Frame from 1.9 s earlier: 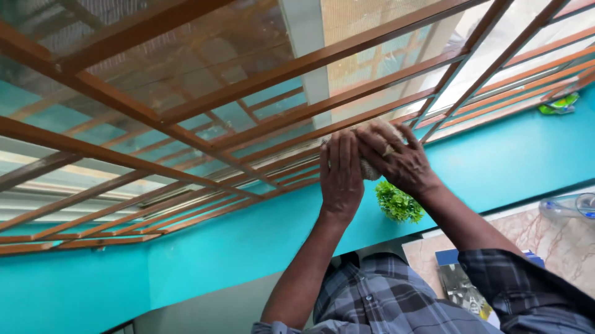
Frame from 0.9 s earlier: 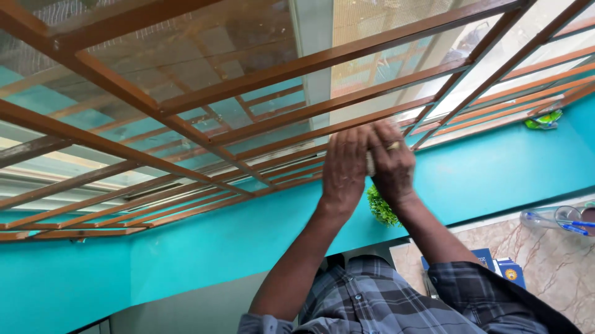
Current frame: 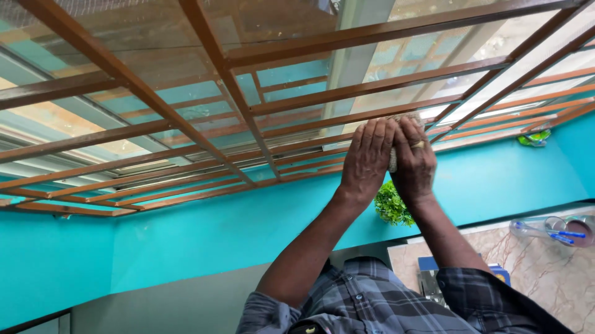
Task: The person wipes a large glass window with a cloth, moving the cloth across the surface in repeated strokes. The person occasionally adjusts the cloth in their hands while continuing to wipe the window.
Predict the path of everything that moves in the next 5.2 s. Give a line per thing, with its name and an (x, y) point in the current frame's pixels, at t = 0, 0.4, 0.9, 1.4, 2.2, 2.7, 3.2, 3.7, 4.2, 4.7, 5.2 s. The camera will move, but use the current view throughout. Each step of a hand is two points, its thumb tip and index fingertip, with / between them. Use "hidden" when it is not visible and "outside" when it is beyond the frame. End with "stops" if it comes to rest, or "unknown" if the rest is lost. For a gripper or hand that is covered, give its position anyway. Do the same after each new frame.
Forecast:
off-white cloth: (392, 148) (310, 157) (350, 162) (292, 167) (423, 151) (365, 155) (292, 163) (360, 162) (300, 177) (317, 169) (427, 111)
left hand: (382, 150)/(389, 119) (302, 177)/(302, 148) (342, 162)/(341, 134) (289, 168)/(279, 143) (420, 148)/(423, 124) (358, 162)/(363, 138) (288, 174)/(286, 153) (352, 170)/(356, 144) (294, 182)/(293, 161) (319, 178)/(313, 156) (424, 102)/(447, 69)
right hand: (393, 142)/(393, 123) (315, 171)/(308, 149) (345, 158)/(342, 138) (293, 170)/(285, 145) (419, 149)/(426, 130) (367, 156)/(368, 136) (296, 174)/(293, 151) (363, 164)/(359, 145) (304, 178)/(300, 156) (324, 180)/(314, 163) (424, 90)/(436, 72)

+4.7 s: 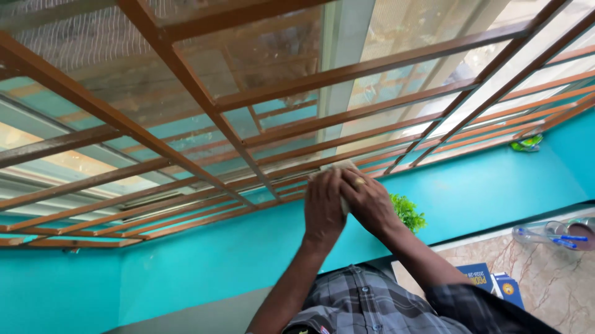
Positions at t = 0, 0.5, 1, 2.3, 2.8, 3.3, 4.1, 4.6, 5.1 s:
off-white cloth: (340, 183) (447, 122) (311, 127) (303, 88) (292, 153) (266, 175) (265, 199) (265, 203) (184, 61)
left hand: (342, 191)/(338, 169) (443, 114)/(464, 85) (309, 137)/(309, 109) (293, 92)/(304, 46) (292, 173)/(291, 150) (272, 202)/(266, 180) (261, 218)/(264, 194) (265, 219)/(266, 200) (224, 101)/(169, 66)
right hand: (346, 193)/(337, 177) (443, 104)/(453, 88) (317, 139)/(311, 110) (313, 91)/(306, 53) (307, 173)/(295, 153) (289, 193)/(273, 181) (277, 206)/(265, 197) (281, 212)/(271, 205) (226, 109)/(204, 97)

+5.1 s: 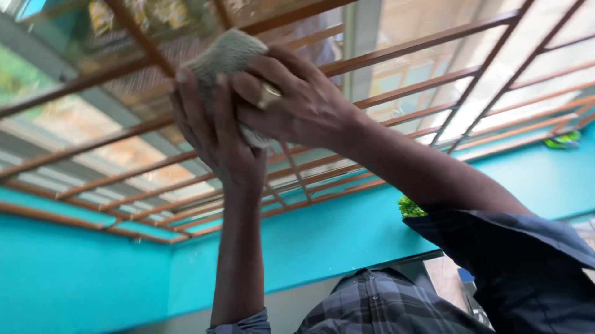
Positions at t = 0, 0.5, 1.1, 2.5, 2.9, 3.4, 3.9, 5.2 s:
off-white cloth: (232, 74) (460, 13) (494, 86) (441, 140) (374, 159) (300, 187) (238, 198) (208, 203)
left hand: (262, 101)/(224, 78) (446, 34)/outside (514, 112)/(541, 91) (426, 150)/(442, 124) (363, 171)/(369, 149) (290, 212)/(292, 191) (248, 221)/(227, 205) (205, 213)/(197, 192)
right hand: (263, 109)/(247, 100) (459, 41)/(470, 22) (496, 109)/(514, 93) (446, 147)/(441, 123) (371, 173)/(371, 148) (290, 207)/(305, 181) (254, 210)/(236, 195) (222, 222)/(207, 192)

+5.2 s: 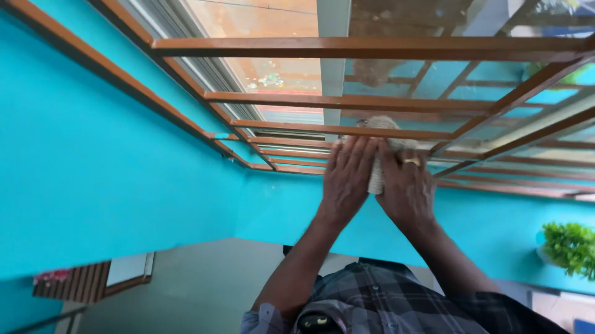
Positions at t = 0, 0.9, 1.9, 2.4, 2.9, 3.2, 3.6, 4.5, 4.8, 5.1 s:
off-white cloth: (377, 155) (294, 155) (350, 163) (407, 166) (321, 167) (360, 176) (296, 168) (303, 174) (346, 177) (312, 177)
left hand: (367, 164)/(372, 139) (281, 161)/(290, 135) (338, 185)/(345, 156) (400, 182)/(404, 153) (321, 183)/(319, 160) (347, 191)/(355, 161) (286, 176)/(291, 151) (293, 183)/(297, 161) (333, 183)/(345, 160) (298, 185)/(310, 161)
right hand: (379, 181)/(383, 142) (292, 156)/(294, 132) (357, 179)/(354, 155) (414, 183)/(413, 157) (338, 183)/(327, 158) (368, 184)/(363, 159) (301, 174)/(298, 151) (312, 179)/(305, 160) (349, 189)/(352, 167) (310, 180)/(316, 160)

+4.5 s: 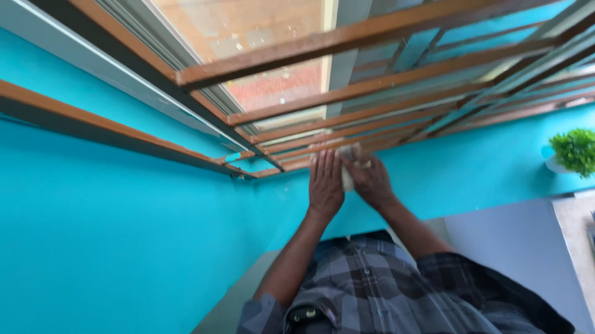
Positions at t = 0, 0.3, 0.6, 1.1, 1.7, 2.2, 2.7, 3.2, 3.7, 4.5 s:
off-white cloth: (344, 165) (390, 156) (355, 166) (321, 182) (345, 176) (351, 175) (398, 174) (403, 158) (439, 153) (502, 122)
left hand: (337, 177)/(336, 154) (378, 166)/(386, 140) (342, 178)/(349, 151) (317, 195)/(312, 171) (335, 187)/(339, 165) (340, 190)/(341, 165) (395, 193)/(395, 162) (406, 180)/(406, 148) (442, 180)/(440, 150) (488, 153)/(514, 121)
right hand: (353, 168)/(343, 151) (395, 167)/(394, 144) (354, 169)/(356, 148) (325, 181)/(319, 170) (353, 183)/(347, 165) (359, 178)/(348, 161) (406, 190)/(402, 164) (418, 169)/(406, 145) (453, 163)/(445, 141) (498, 132)/(509, 105)

